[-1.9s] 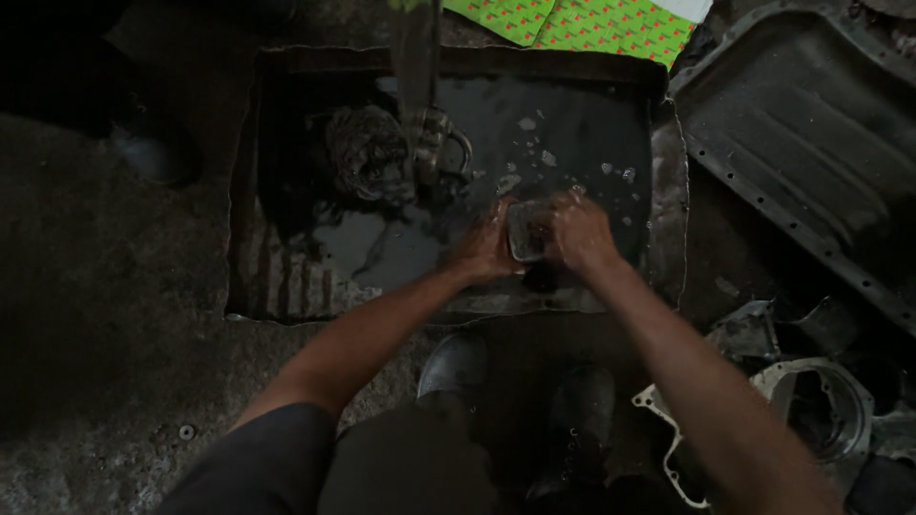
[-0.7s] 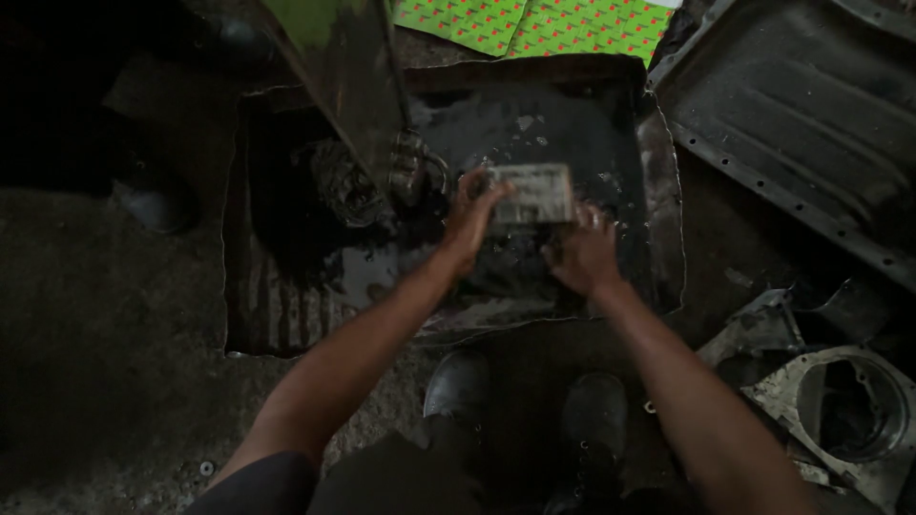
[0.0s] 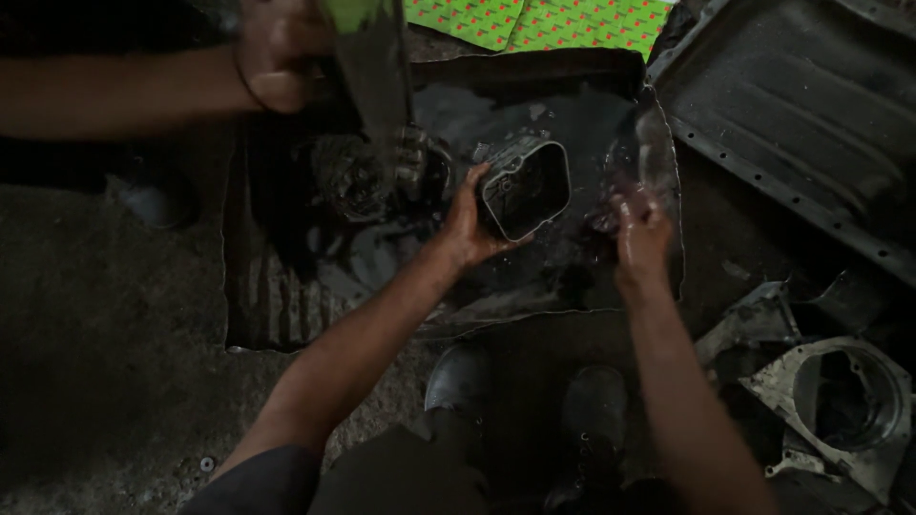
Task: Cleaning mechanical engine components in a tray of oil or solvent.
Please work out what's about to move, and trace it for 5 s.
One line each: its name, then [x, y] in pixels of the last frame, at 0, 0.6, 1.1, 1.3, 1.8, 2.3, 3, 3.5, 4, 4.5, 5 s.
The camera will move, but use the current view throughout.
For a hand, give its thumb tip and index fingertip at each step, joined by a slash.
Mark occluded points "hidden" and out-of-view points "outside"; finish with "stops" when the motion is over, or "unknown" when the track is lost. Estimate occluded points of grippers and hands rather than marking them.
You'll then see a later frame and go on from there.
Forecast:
small metal rocker cover: [524, 189] [553, 187] [554, 203] [548, 207] [551, 189] [547, 202] [549, 181] [570, 179] [560, 192] [551, 208] [556, 208]
dark maroon cleaning rag: [608, 219] [542, 225] [558, 227] [566, 229] [554, 228] [587, 217] [584, 231] [592, 230] [589, 235] [576, 237] [576, 230]
left hand: [481, 163]/[518, 177] [515, 181]/[539, 186] [527, 184]/[542, 199] [531, 188]/[543, 202] [529, 187]/[536, 191] [529, 188]/[534, 195] [529, 190]/[514, 182] [562, 206]/[533, 161] [539, 204]/[520, 177] [541, 267]/[558, 168] [541, 258]/[546, 175]
right hand: [609, 209]/[619, 194] [538, 218]/[533, 201] [570, 227]/[561, 199] [561, 218]/[564, 207] [541, 230]/[537, 225] [593, 209]/[579, 196] [592, 229]/[576, 214] [582, 201]/[574, 200] [569, 216]/[564, 211] [551, 228]/[550, 222] [555, 218]/[557, 217]

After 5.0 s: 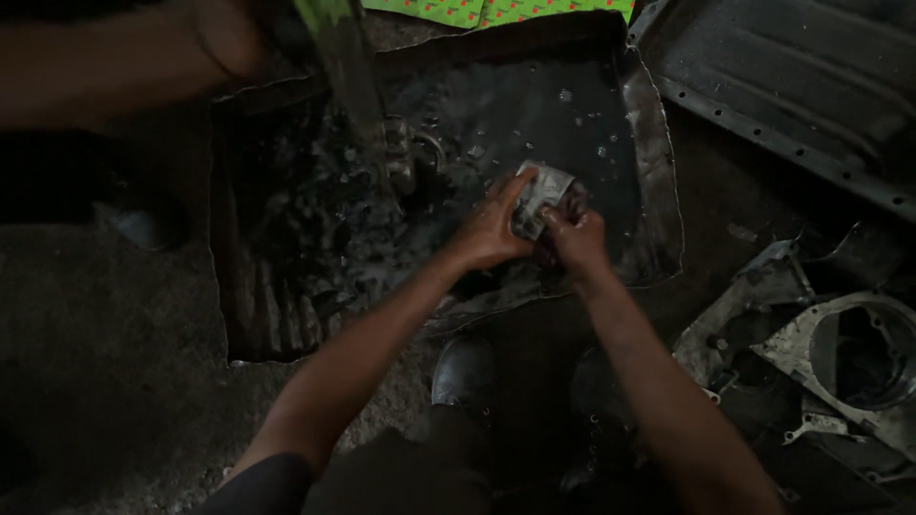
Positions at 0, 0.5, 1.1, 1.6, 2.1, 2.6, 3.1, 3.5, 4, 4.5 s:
small metal rocker cover: [544, 199] [545, 199] [539, 201] [524, 196] [522, 213] stops
dark maroon cleaning rag: [565, 219] [559, 224] [559, 225] [589, 166] [555, 159] [597, 163] [592, 208] stops
left hand: [533, 250]/[530, 166] [534, 252]/[529, 167] [534, 248]/[522, 166] [522, 242]/[506, 163] [533, 262]/[511, 169] [523, 268]/[525, 176] stops
right hand: [544, 209]/[547, 207] [544, 209]/[542, 218] [576, 188]/[568, 210] [604, 146]/[607, 155] [561, 174]/[560, 148] [580, 196]/[574, 178] [540, 216]/[541, 206] [534, 224]/[533, 211] [557, 218]/[553, 214] [540, 219]/[536, 207]

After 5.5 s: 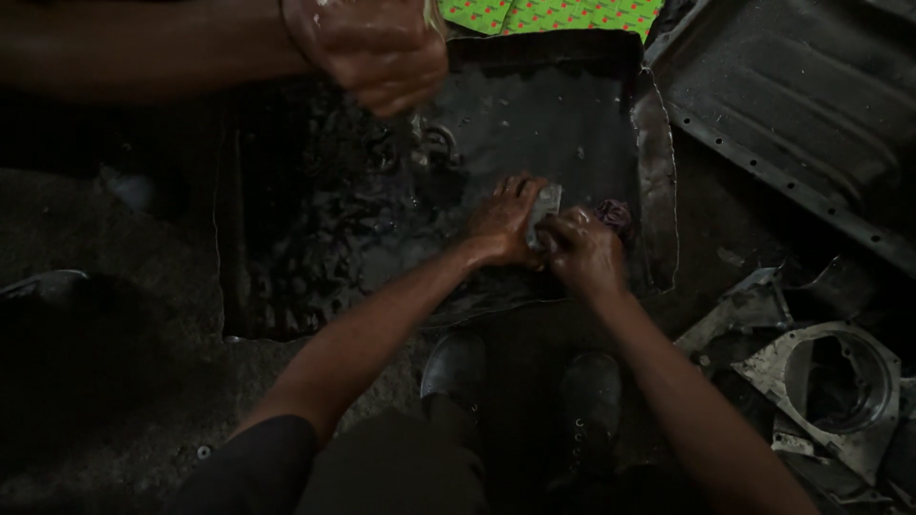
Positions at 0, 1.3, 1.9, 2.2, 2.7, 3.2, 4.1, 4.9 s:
small metal rocker cover: [541, 216] [540, 217] [538, 223] [538, 223] [529, 205] [503, 221] [527, 207] [522, 206]
dark maroon cleaning rag: [613, 217] [613, 217] [613, 217] [613, 217] [575, 228] [560, 189] [536, 216] [545, 214]
left hand: [538, 269]/[542, 182] [537, 268]/[539, 182] [536, 270]/[541, 184] [538, 270]/[538, 180] [548, 231]/[512, 171] [495, 184]/[485, 170] [523, 195]/[500, 169] [504, 172]/[522, 186]
right hand: [544, 237]/[543, 226] [555, 228]/[548, 218] [564, 246]/[551, 235] [594, 219]/[584, 214] [589, 255]/[578, 211] [551, 219]/[549, 175] [514, 225]/[529, 201] [528, 216]/[519, 188]

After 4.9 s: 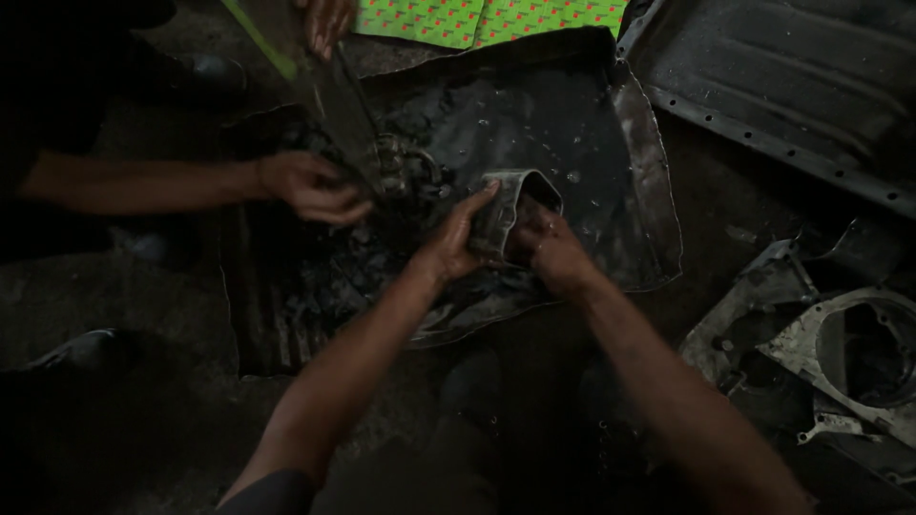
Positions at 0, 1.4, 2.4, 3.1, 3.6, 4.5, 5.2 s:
small metal rocker cover: [514, 216] [528, 226] [509, 183] [512, 195] [502, 196] [528, 209] [522, 224]
dark maroon cleaning rag: [527, 222] [559, 230] [575, 220] [577, 218] [579, 217] [514, 207] [528, 233]
left hand: [491, 185]/[512, 196] [530, 200]/[537, 206] [517, 185]/[490, 120] [486, 210]/[471, 153] [440, 172]/[489, 153] [511, 253]/[491, 185] [507, 195]/[529, 205]
right hand: [521, 224]/[510, 198] [540, 252]/[537, 221] [577, 227]/[577, 201] [549, 251]/[549, 211] [608, 184]/[598, 178] [510, 226]/[509, 196] [528, 265]/[519, 237]

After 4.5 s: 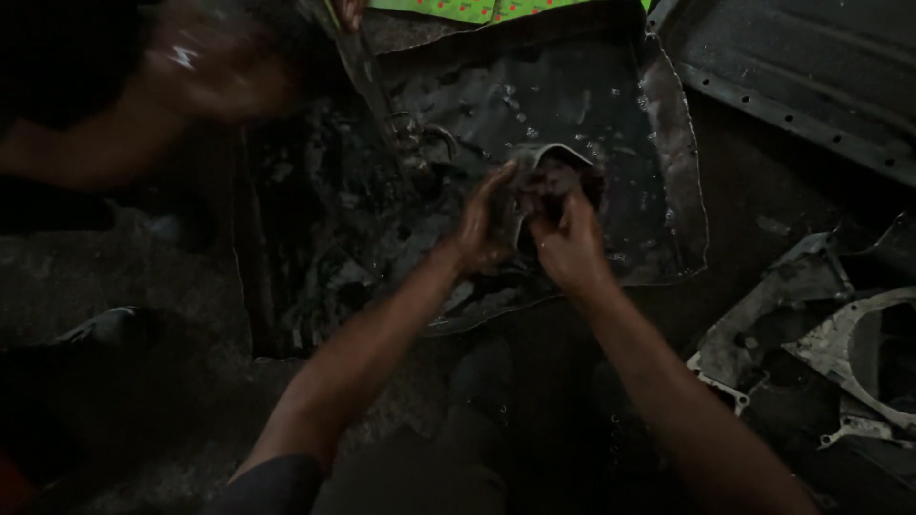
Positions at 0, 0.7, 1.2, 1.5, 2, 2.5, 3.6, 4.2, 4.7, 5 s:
small metal rocker cover: [550, 195] [541, 210] [541, 202] [555, 213] [545, 233] [558, 245] [608, 220] [593, 215] [584, 220] [589, 226]
dark maroon cleaning rag: [561, 186] [569, 220] [582, 210] [589, 222] [580, 233] [607, 248] hidden [641, 213] [616, 205] [623, 223]
left hand: [529, 239]/[512, 168] [528, 179]/[549, 191] [531, 167]/[557, 181] [550, 173]/[569, 192] [549, 200]/[557, 193] [557, 221]/[567, 178] [620, 173]/[616, 178] [590, 170]/[603, 174] [582, 178]/[587, 191] [592, 179]/[589, 185]
right hand: [530, 211]/[531, 180] [545, 252]/[538, 223] [575, 225]/[585, 172] [563, 244]/[568, 202] [552, 230]/[551, 213] [580, 216]/[543, 218] [619, 196]/[589, 198] [599, 207]/[584, 202] [606, 217]/[602, 206] [581, 217]/[587, 213]

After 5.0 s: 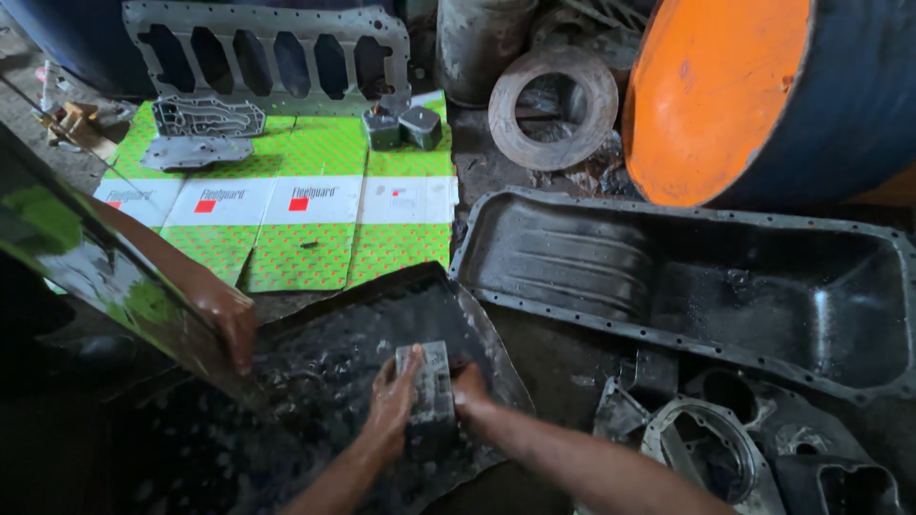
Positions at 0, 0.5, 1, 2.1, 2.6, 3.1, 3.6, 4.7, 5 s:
small metal rocker cover: [426, 386] [426, 389] [391, 350] [390, 337] [373, 335] [378, 336] [395, 356] [388, 365] [388, 374]
dark maroon cleaning rag: [458, 378] [456, 365] [453, 354] [444, 382] [450, 370] [441, 388] hidden [441, 369] [450, 346]
left hand: [415, 350]/[420, 356] [426, 357]/[415, 355] [390, 327]/[364, 320] [371, 313]/[382, 310] [339, 314]/[369, 312] [342, 312]/[368, 318] [348, 328]/[381, 330] [350, 341]/[379, 349] [360, 344]/[383, 349]
right hand: [425, 383]/[430, 377] [428, 391]/[425, 381] [447, 371]/[454, 367] [455, 419]/[457, 408] [459, 331]/[452, 339] [446, 337]/[444, 342] [422, 407]/[408, 366] [436, 377]/[427, 354] [452, 319]/[443, 327]

